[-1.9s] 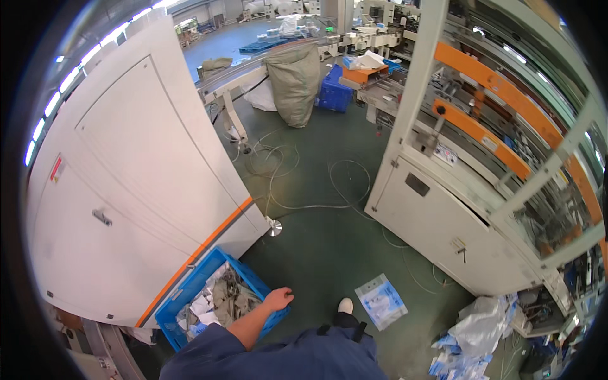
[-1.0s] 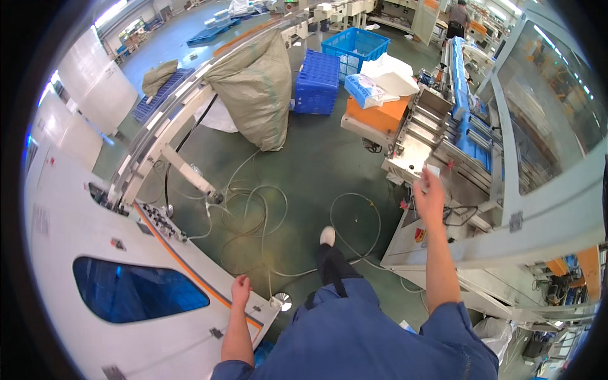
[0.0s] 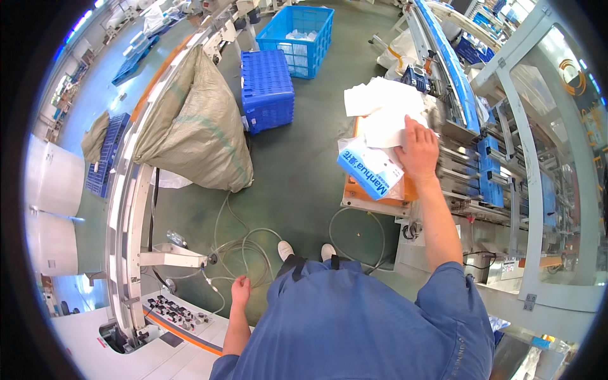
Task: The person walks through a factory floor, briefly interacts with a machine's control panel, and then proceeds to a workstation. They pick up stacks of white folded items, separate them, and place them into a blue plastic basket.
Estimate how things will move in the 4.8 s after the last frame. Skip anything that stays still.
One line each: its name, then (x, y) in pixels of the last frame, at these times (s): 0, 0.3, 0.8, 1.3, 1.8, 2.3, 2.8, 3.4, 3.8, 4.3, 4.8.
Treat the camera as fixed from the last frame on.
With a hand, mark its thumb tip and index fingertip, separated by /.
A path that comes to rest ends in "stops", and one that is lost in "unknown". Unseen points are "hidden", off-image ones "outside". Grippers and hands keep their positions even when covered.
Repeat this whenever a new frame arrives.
stack of white folded tissues: (390, 126) (453, 128) (275, 208) (279, 231) (289, 238) (305, 250) (309, 241) (296, 233) (290, 228) (262, 227) (233, 205)
left hand: (248, 280)/(245, 277) (249, 256)/(249, 253) (242, 207)/(275, 200) (266, 229)/(280, 215) (281, 235)/(291, 219) (293, 245)/(299, 220) (259, 217)/(283, 217) (252, 212)/(274, 206) (250, 212)/(275, 205) (228, 217)/(253, 210) (203, 203)/(227, 192)
right hand: (402, 145)/(410, 115) (445, 147)/(469, 125) (285, 217)/(297, 187) (273, 217)/(276, 184) (290, 227)/(296, 206) (306, 242)/(299, 211) (322, 235)/(319, 212) (302, 231)/(321, 199) (298, 228)/(314, 190) (265, 222)/(273, 183) (229, 189)/(238, 171)

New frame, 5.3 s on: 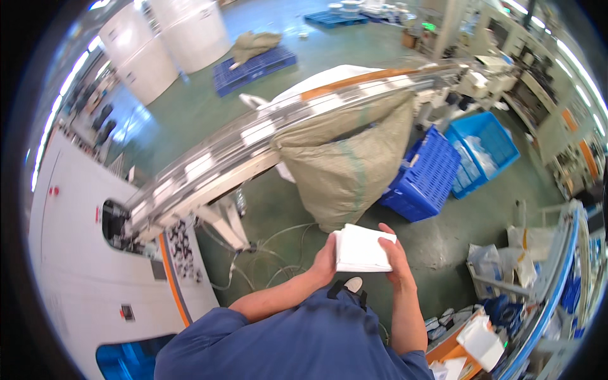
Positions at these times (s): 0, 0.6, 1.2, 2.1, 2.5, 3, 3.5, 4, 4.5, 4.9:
stack of white folded tissues: (364, 249) (352, 193) (326, 165) (347, 167) (353, 173) (356, 177) (392, 271) outside outside outside
blue and white Manhua tissue pack: (439, 371) (439, 371) (439, 371) (439, 371) (439, 371) (439, 371) (439, 371) outside outside outside
left hand: (330, 234)/(348, 236) (321, 176)/(337, 178) (302, 155)/(308, 161) (328, 147)/(354, 154) (334, 153)/(356, 156) (329, 149)/(356, 156) (389, 264)/(405, 252) outside outside outside
right hand: (379, 240)/(378, 227) (364, 183)/(375, 168) (339, 154)/(345, 157) (354, 159)/(381, 147) (358, 161)/(379, 154) (358, 171)/(386, 158) (397, 272)/(422, 274) outside outside outside

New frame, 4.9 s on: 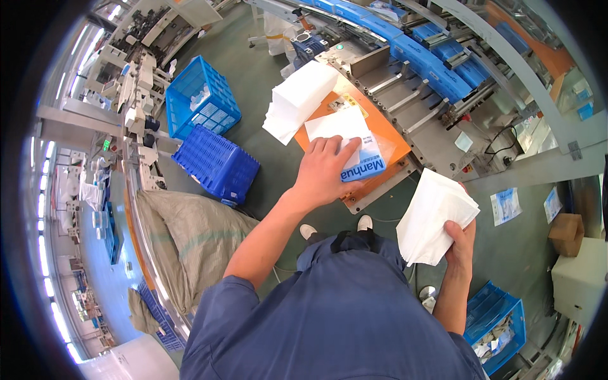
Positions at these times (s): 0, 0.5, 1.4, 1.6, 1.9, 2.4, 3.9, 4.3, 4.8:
stack of white folded tissues: (434, 218) (428, 222) hidden hidden hidden (179, 263) (371, 141) (371, 145) (366, 142)
blue and white Manhua tissue pack: (361, 160) (327, 121) stops
thin wad of white tissues: (336, 124) (354, 123) (224, 223) (180, 258) (132, 300) hidden hidden hidden hidden
left hand: (356, 184)/(358, 142) (347, 140)/(340, 117) (225, 220)/(218, 213) (177, 255)/(173, 257) (129, 296)/(128, 303) (139, 274)/(134, 283) (314, 119)/(334, 96) (333, 136)/(341, 115) (369, 174)/(349, 132)

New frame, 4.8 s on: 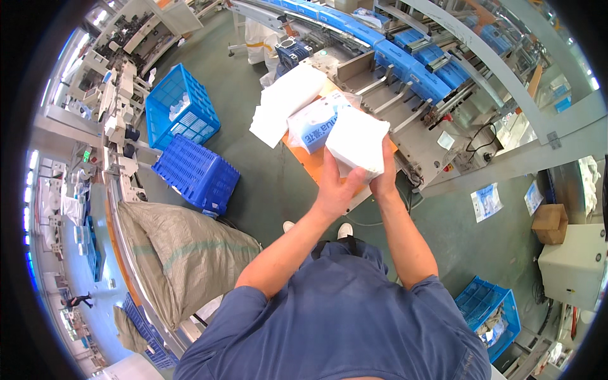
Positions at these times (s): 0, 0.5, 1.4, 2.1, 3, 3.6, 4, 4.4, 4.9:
stack of white folded tissues: (357, 142) (367, 146) (363, 147) (357, 151) (345, 198) (258, 248) (203, 275) (157, 316) (174, 323)
left hand: (364, 171)/(341, 132) (382, 189)/(341, 136) (371, 182)/(326, 132) (375, 189)/(331, 140) (338, 215)/(322, 186) (205, 261)/(221, 235) (189, 291)/(185, 274) (153, 335)/(154, 327) (177, 339)/(185, 342)
right hand: (384, 138)/(370, 120) (401, 136)/(376, 113) (408, 146)/(382, 123) (398, 148)/(370, 126) (341, 195)/(350, 161) (247, 259)/(239, 233) (187, 286)/(182, 269) (143, 295)/(140, 282) (183, 272)/(187, 258)

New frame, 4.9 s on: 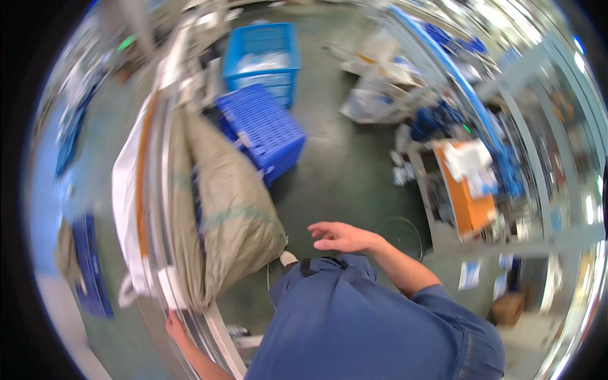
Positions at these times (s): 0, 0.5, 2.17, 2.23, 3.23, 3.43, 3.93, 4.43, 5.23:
stack of white folded tissues: (466, 158) (466, 158) (517, 187) (514, 204) (500, 217) (498, 214) (500, 214) (503, 216) (497, 219)
left hand: (170, 310)/(177, 316) (369, 194)/(361, 185) (484, 159)/(478, 156) (492, 176)/(484, 165) (495, 232)/(489, 198) (492, 231)/(485, 195) (496, 229)/(488, 197) (501, 229)/(500, 190) (492, 235)/(491, 195)
right hand: (319, 246)/(312, 229) (503, 168)/(504, 164) (512, 202)/(515, 190) (512, 211)/(513, 198) (519, 227)/(508, 200) (514, 233)/(507, 202) (500, 249)/(515, 212) (507, 236)/(514, 208) (498, 238)/(502, 205)

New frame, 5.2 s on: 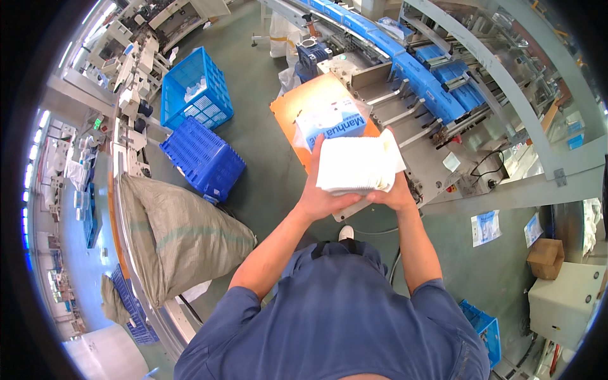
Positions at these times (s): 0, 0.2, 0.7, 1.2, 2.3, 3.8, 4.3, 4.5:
stack of white folded tissues: (359, 164) (356, 161) (336, 159) (288, 183) (264, 188) (360, 155) stops
left hand: (358, 195)/(319, 135) (360, 196)/(319, 134) (330, 176)/(328, 145) (256, 174)/(284, 156) (248, 173)/(254, 167) (370, 188)/(334, 141) (374, 177)/(351, 142) (374, 174)/(358, 144)
right hand: (366, 198)/(381, 135) (363, 195)/(377, 133) (336, 187)/(350, 132) (300, 172)/(299, 154) (268, 186)/(280, 147) (409, 142)/(379, 117) (413, 146)/(381, 124) (419, 149)/(387, 126)

